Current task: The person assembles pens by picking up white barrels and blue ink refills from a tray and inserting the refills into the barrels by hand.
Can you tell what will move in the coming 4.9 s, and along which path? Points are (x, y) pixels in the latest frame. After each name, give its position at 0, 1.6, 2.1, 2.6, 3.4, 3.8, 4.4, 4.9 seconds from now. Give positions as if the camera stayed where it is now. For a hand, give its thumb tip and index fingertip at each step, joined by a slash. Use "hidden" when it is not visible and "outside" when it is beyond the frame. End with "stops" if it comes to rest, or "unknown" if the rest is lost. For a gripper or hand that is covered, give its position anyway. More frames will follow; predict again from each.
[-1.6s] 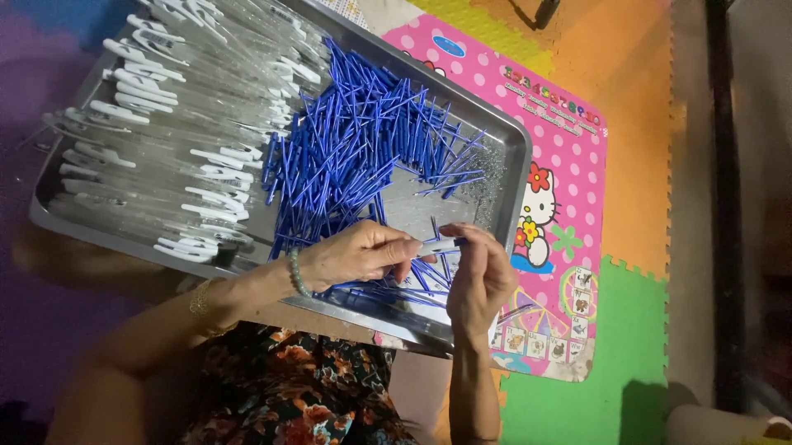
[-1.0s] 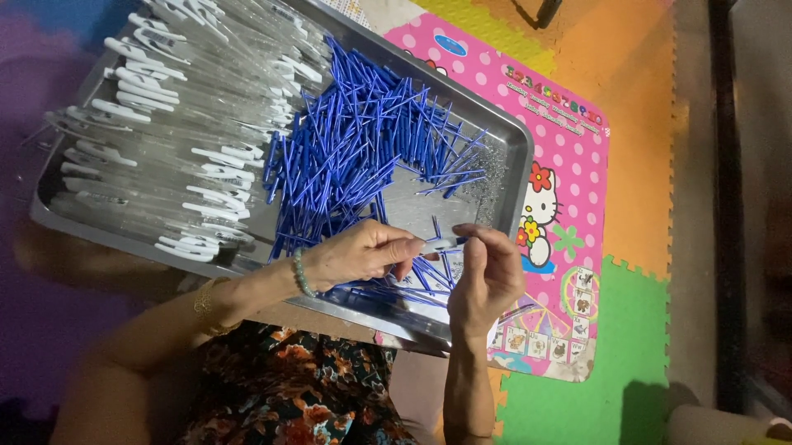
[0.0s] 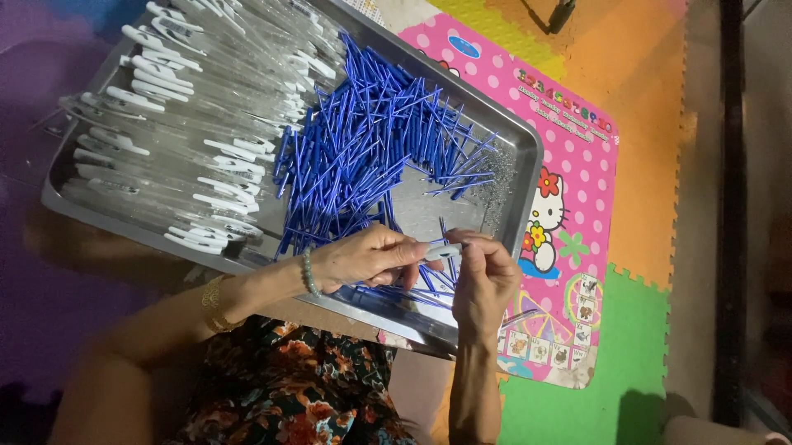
right hand: (471, 245)/(462, 244) (489, 246)/(495, 235) (472, 210)/(477, 201) (468, 235)/(471, 234) (444, 263)/(450, 255) (450, 254)/(452, 235) (429, 261)/(425, 247) (411, 276)/(407, 262)

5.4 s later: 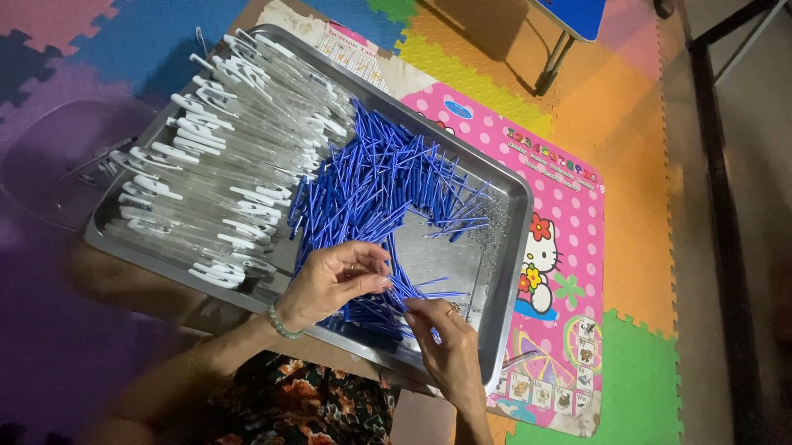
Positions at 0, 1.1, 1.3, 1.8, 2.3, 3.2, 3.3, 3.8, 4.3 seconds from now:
thin blue ink refill: (427, 311) (429, 317) (428, 315) (427, 314) (428, 312) (418, 290) (420, 291) (435, 291) (460, 281)
left hand: (385, 285)/(391, 261) (387, 289)/(388, 273) (383, 286)/(384, 270) (375, 283)/(374, 269) (378, 288)/(378, 273) (376, 293)/(383, 285) (381, 296)/(384, 277) (283, 193)/(279, 198) (355, 226)/(357, 215)
right hand: (409, 317)/(405, 303) (410, 314)/(403, 300) (409, 312)/(402, 297) (409, 313)/(401, 298) (406, 312)/(399, 297) (384, 308)/(380, 280) (391, 297)/(382, 278) (418, 288)/(409, 283) (454, 277)/(446, 268)

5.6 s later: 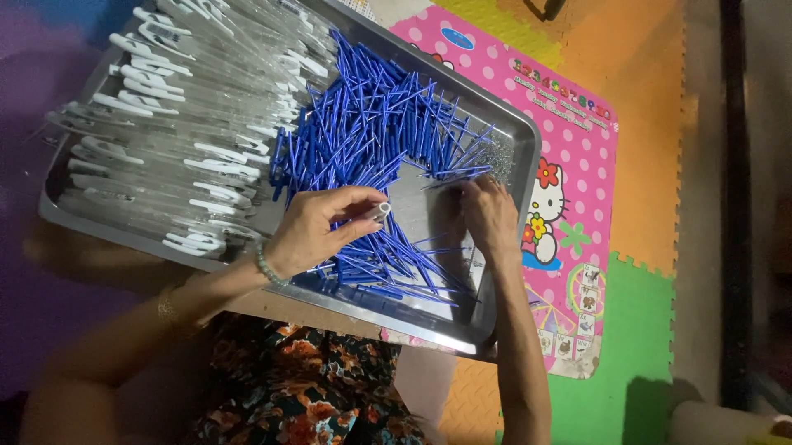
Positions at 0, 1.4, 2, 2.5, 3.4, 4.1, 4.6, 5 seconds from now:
clear pen barrel with white clip: (377, 213) (402, 227) (408, 242) (407, 239) (420, 243) (412, 235) stops
dark blue pen insert tube: hidden (428, 252) (460, 233) (456, 239) (466, 244) (475, 234) (464, 237) (458, 241)
left hand: (375, 224)/(383, 200) (415, 242)/(417, 232) (413, 255)/(426, 231) (413, 251)/(429, 236) (422, 251)/(442, 236) (412, 245)/(428, 231) (411, 247)/(428, 230) (414, 252)/(430, 235)
right hand: (463, 197)/(460, 189) (421, 266)/(428, 238) (483, 230)/(475, 214) (461, 237)/(459, 227) (471, 238)/(465, 238) (502, 233)/(493, 224) (478, 233)/(471, 226) (470, 236)/(463, 230)

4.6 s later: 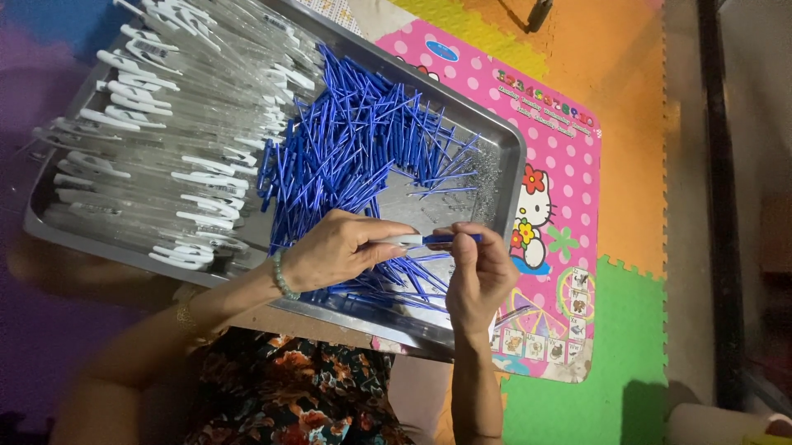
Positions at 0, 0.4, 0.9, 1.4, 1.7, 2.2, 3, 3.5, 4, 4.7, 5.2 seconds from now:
dark blue pen insert tube: (450, 239) (445, 242) (441, 240) (447, 238) (438, 242) (451, 239) (439, 247) (434, 255) (422, 253) (430, 247) (435, 243)
left hand: (399, 249)/(416, 233) (402, 254)/(418, 237) (402, 256)/(416, 241) (399, 252)/(421, 231) (401, 256)/(424, 235) (395, 253)/(420, 233) (397, 261)/(421, 243) (396, 266)/(418, 250) (400, 265)/(419, 250) (402, 266)/(422, 247) (394, 256)/(408, 255)
right hand: (464, 234)/(457, 227) (457, 237)/(450, 231) (448, 237)/(457, 224) (461, 237)/(471, 224) (447, 237)/(460, 229) (469, 233)/(480, 226) (455, 247)/(465, 236) (446, 254)/(454, 241) (431, 249)/(436, 244) (433, 265)/(432, 239) (448, 249)/(449, 241)

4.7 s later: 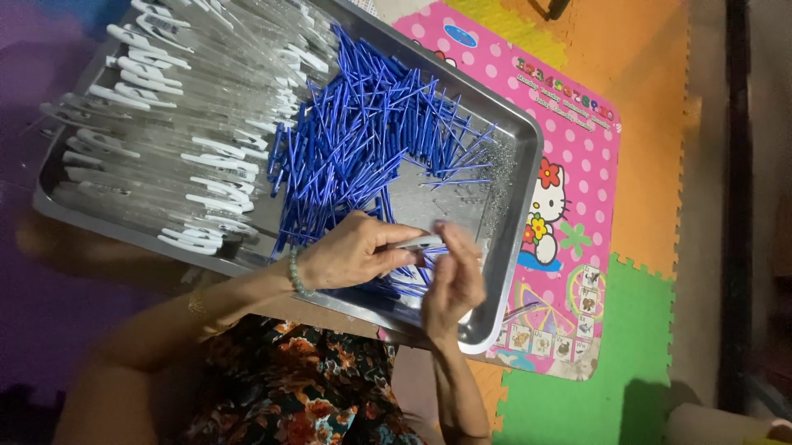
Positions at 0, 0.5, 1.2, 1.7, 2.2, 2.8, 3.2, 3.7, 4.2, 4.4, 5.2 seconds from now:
clear pen barrel with white clip: (415, 242) (420, 240) (425, 240) (425, 242) (428, 247) (434, 244) (435, 241) (433, 236) (434, 230) (434, 235) (435, 243)
dark blue pen insert tube: (443, 236) (448, 232) (455, 230) hidden hidden hidden (468, 234) (466, 227) hidden hidden hidden
left hand: (414, 255)/(435, 236) (407, 244)/(420, 244) (411, 236)/(422, 253) (411, 243)/(420, 254) (416, 245)/(419, 260) (423, 242)/(422, 261) (424, 237)/(423, 261) (421, 234)/(425, 255) (421, 227)/(428, 247) (422, 232)/(425, 252) (423, 249)/(431, 254)
right hand: (446, 255)/(447, 228) (462, 239)/(463, 230) (464, 234)/(460, 219) (458, 234)/(455, 231) (462, 241)/(459, 234) (464, 233)/(462, 234) (471, 235)/(465, 227) (473, 229)/(471, 221) (466, 239)/(464, 219) (474, 242)/(465, 224) (479, 238)/(475, 228)

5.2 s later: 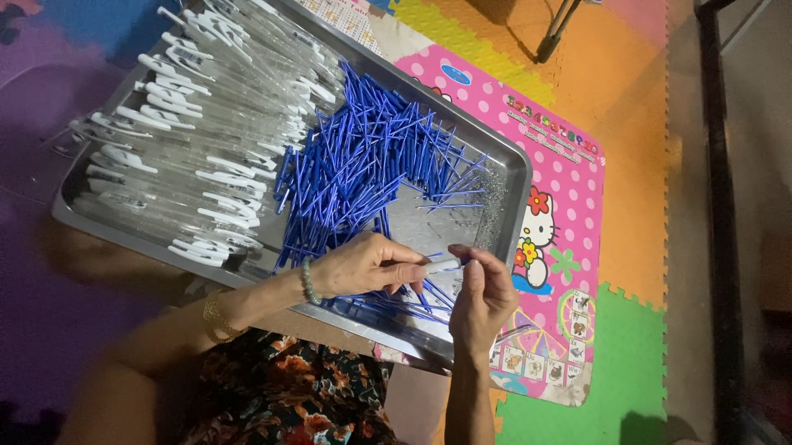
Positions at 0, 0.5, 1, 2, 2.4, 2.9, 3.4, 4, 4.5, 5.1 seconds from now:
clear pen barrel with white clip: (433, 267) (433, 268) (433, 270) (417, 272) (420, 273) (422, 274) (425, 275) (425, 271) (400, 246) (370, 259)
dark blue pen insert tube: hidden hidden hidden (468, 267) (469, 270) (466, 273) (462, 273) (454, 268) (429, 239) (400, 253)
left hand: (422, 272)/(429, 277) (422, 272)/(427, 281) (417, 272)/(423, 278) (402, 273)/(422, 261) (404, 274)/(425, 262) (408, 279)/(430, 269) (405, 278)/(425, 273) (414, 262)/(431, 277) (355, 241)/(370, 258) (336, 261)/(351, 278)
right hand: (475, 263)/(470, 254) (471, 265)/(464, 254) (469, 266)/(460, 258) (499, 263)/(498, 254) (481, 265)/(483, 261) (471, 269)/(480, 271) (465, 269)/(474, 271) (468, 288)/(463, 266) (482, 280)/(494, 255) (415, 266)/(413, 243)

